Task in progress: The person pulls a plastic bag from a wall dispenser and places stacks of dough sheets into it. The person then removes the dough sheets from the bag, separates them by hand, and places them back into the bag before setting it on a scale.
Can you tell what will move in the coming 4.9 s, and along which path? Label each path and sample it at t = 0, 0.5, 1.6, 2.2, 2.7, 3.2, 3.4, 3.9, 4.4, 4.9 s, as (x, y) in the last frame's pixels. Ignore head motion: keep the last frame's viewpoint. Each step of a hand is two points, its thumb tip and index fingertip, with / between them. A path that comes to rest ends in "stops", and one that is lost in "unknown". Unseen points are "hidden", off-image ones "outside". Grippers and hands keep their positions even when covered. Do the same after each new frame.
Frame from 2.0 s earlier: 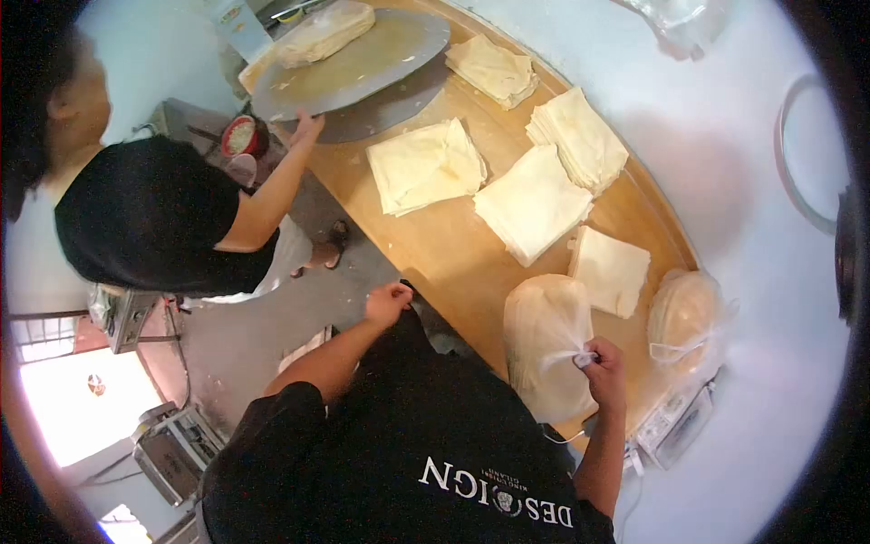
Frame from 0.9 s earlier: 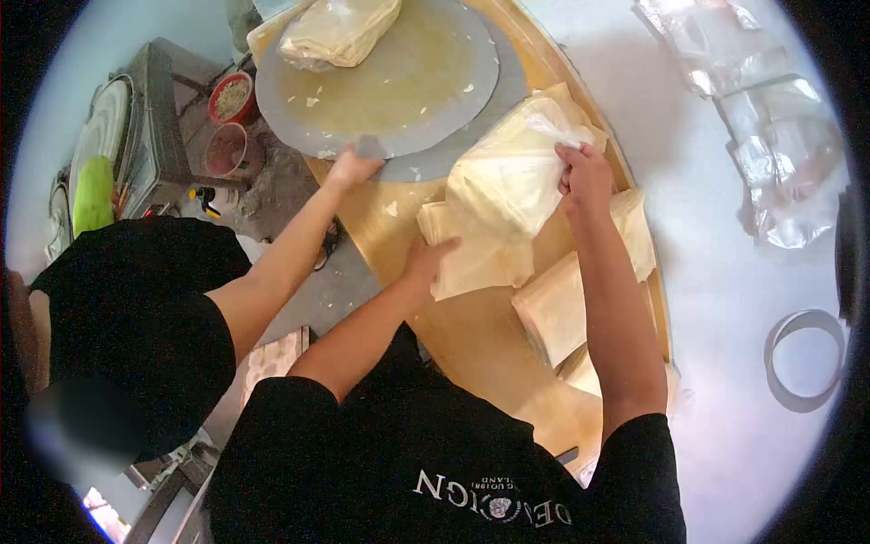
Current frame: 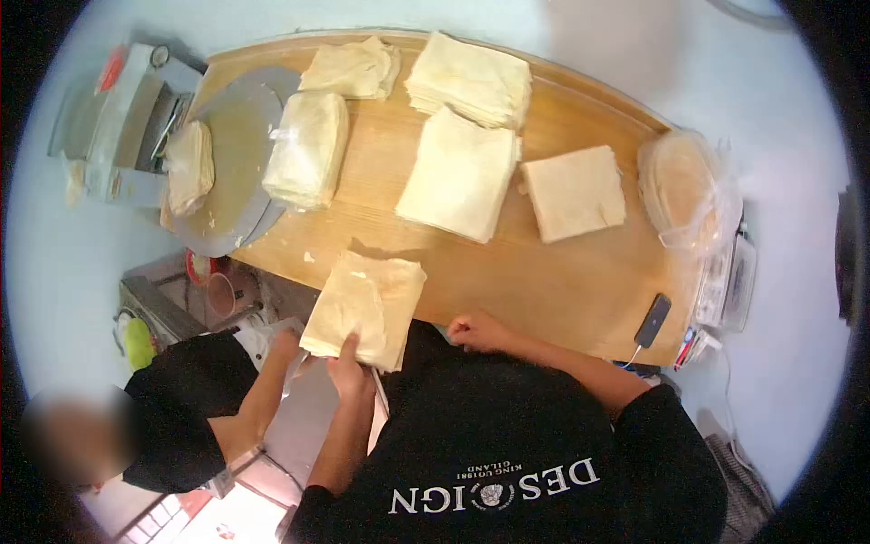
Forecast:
stack of dough sheets: (364, 309) (524, 319) (621, 271) stops
clear plastic bag: hidden hidden hidden outside outside (256, 29) (437, 226) (503, 416) (539, 327) (532, 372)
left hand: (357, 335)/(344, 324) (523, 340)/(505, 311) (444, 167)/(441, 151) outside outside (356, 114)/(350, 103) (491, 316)/(494, 300) (480, 388)/(490, 371) (465, 357)/(492, 341) (478, 371)/(484, 360)
right hand: (448, 338)/(448, 337) (551, 341)/(528, 337) (572, 362)/(573, 361) (562, 339)/(568, 334) (558, 339)/(564, 336) (572, 320)/(574, 315) (575, 327)/(584, 273) (563, 384)/(555, 365) (601, 325)/(592, 311) (593, 360)/(588, 351)

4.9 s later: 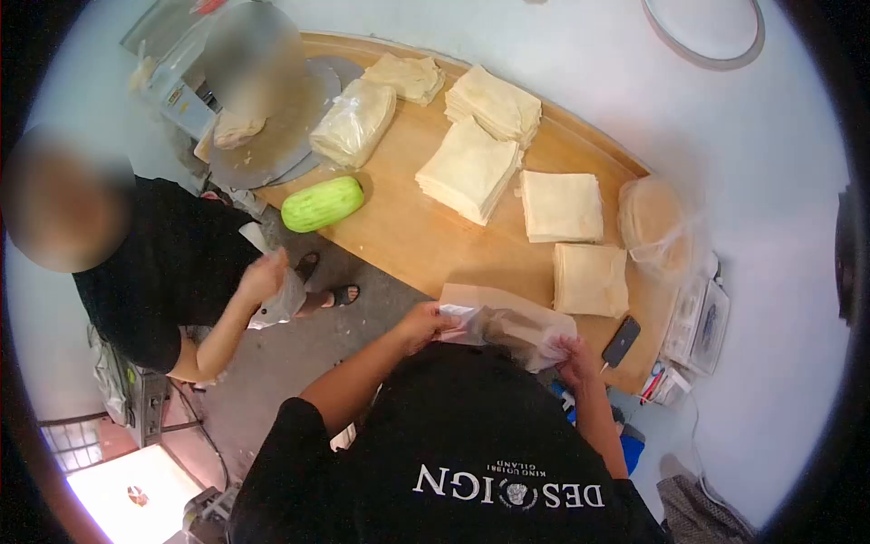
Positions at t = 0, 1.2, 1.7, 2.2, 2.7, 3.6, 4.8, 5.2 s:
clear plastic bag: (506, 321) (490, 319) (488, 313) (485, 313) (466, 316) (489, 258) (487, 302) (479, 273)
left hand: (456, 314)/(463, 309) (457, 321)/(463, 311) (453, 307)/(457, 311) (460, 333)/(466, 305) (394, 288)/(392, 284) (400, 296)/(405, 276) (428, 288)/(419, 302) (498, 323)/(508, 305)
right hand: (563, 331)/(559, 325) (552, 336)/(550, 343) (551, 328)/(550, 337) (556, 319)/(559, 325) (535, 350)/(534, 355) (581, 326)/(577, 336) (481, 290)/(491, 290) (491, 269)/(497, 266)

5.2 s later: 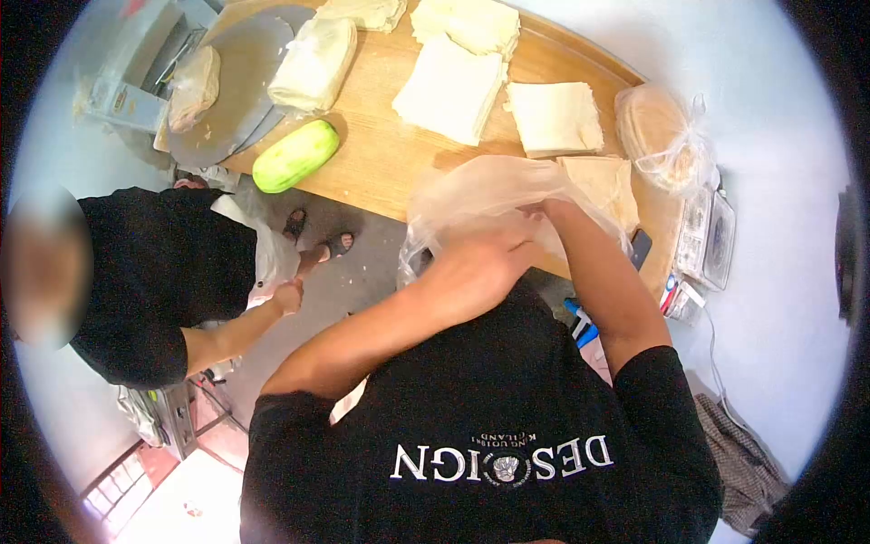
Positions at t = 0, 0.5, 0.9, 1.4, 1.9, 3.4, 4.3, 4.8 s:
left hand: (519, 258)/(528, 236) (495, 270)/(490, 258) (511, 240)/(505, 239) (440, 188)/(435, 185) (462, 194)/(451, 189) (439, 166)/(440, 155) (383, 159)/(369, 143) (383, 159)/(368, 143)
right hand: (495, 194)/(500, 189) (488, 157)/(481, 151) (478, 137)/(477, 140) (518, 194)/(520, 177) (517, 201)/(517, 189) (546, 172)/(540, 161) (508, 104)/(514, 87) (501, 118)/(499, 106)

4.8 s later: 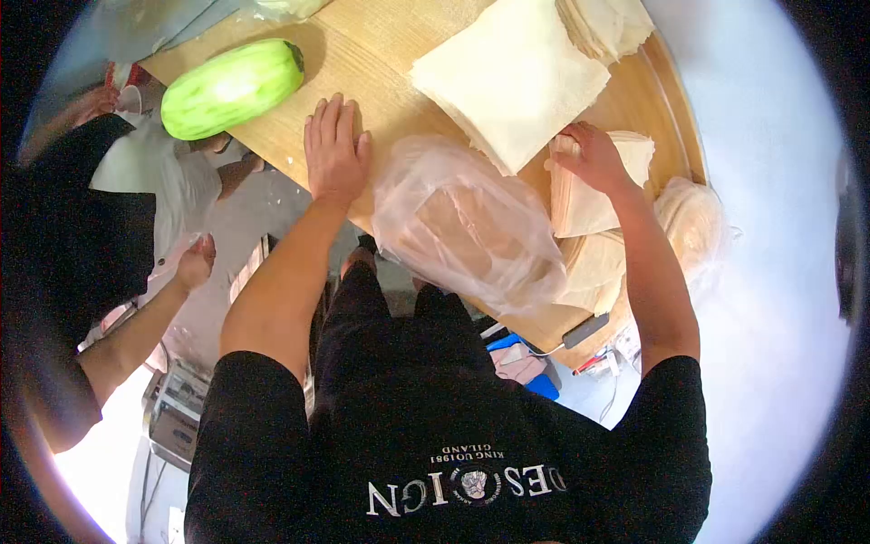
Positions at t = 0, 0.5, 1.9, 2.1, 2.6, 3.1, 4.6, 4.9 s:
right hand: (555, 158)/(560, 133) (585, 159)/(586, 144) (581, 146)/(583, 143) (590, 150)/(592, 145) (583, 148)/(584, 147) (586, 148)/(587, 143) (574, 141)/(576, 134) (594, 150)/(596, 148)

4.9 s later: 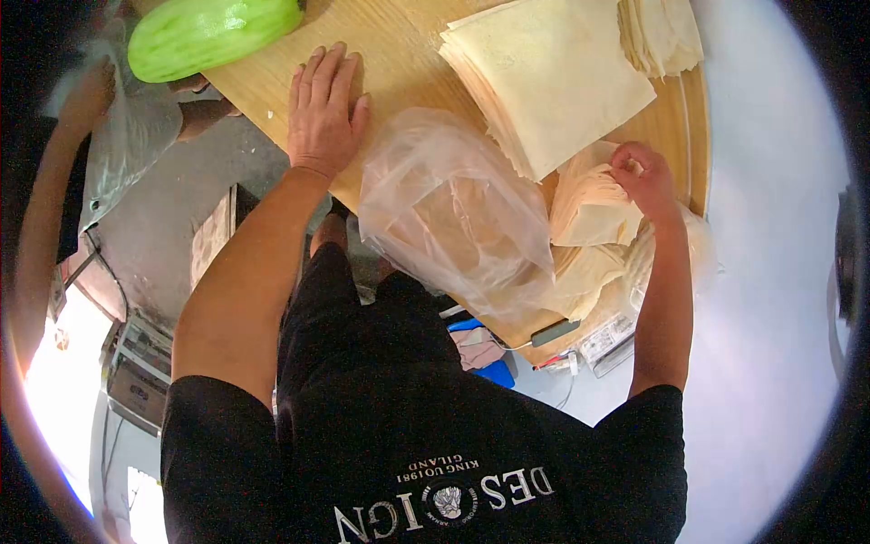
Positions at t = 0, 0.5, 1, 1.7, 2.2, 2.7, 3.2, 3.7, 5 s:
stack of dough sheets: (597, 199) (597, 198) (597, 199) (599, 200) (605, 204) (611, 208) (614, 206) (636, 249) (692, 324)
right hand: (616, 166)/(618, 164) (603, 152)/(602, 146) (601, 149)/(599, 142) (607, 161)/(612, 158) (615, 173)/(618, 171) (645, 183)/(648, 185) (611, 173)/(612, 187) (665, 240)/(659, 234) (667, 391)/(665, 357)

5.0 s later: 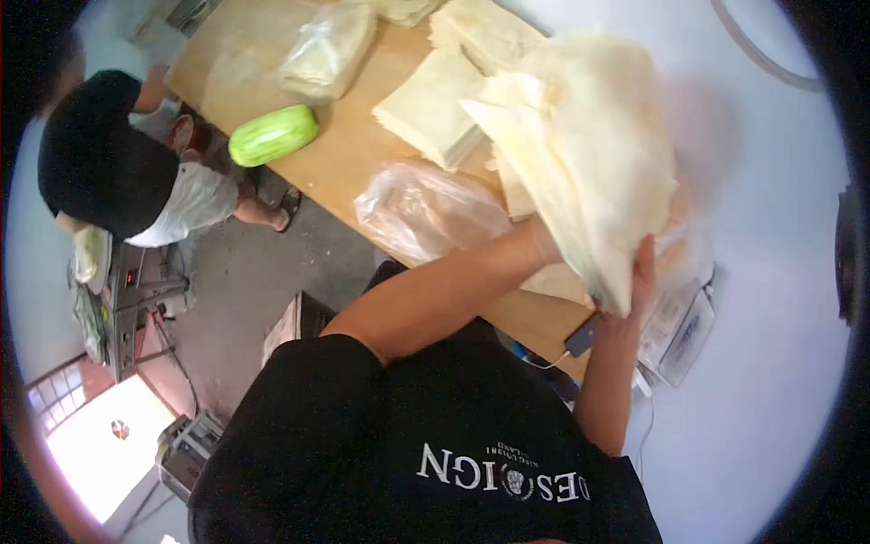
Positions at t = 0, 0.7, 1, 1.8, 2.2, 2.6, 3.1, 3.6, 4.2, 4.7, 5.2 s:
clear plastic bag: (428, 214) (428, 214) (428, 214) (476, 192) (470, 221) (475, 231) (458, 229) (454, 238) stops
stack of dough sheets: (587, 156) (446, 278) (441, 234) (436, 216) (439, 215) (443, 225) stops
thin stack of dough sheets: (514, 188) (514, 188) (514, 188) (514, 188) (514, 188) (514, 188) (514, 188) (532, 164) (557, 153) (380, 38) (274, 68)
left hand: (604, 212)/(618, 187) (372, 227)/(409, 232) (396, 194)/(414, 200) (419, 254)/(428, 222) (447, 259)/(467, 240) (444, 272)/(459, 256) (395, 272)/(404, 252) (441, 241)/(447, 225) (476, 164)/(479, 168) (449, 82)/(496, 93) (341, 46)/(390, 30)
right hand: (651, 246)/(621, 219) (498, 307)/(501, 291) (469, 258)/(478, 246) (493, 271)/(497, 273) (496, 267)/(490, 273) (525, 256)/(525, 262) (537, 221)/(536, 223) (518, 150)/(509, 133) (557, 164)/(541, 150) (453, 223)/(433, 209) (346, 235)/(365, 209)

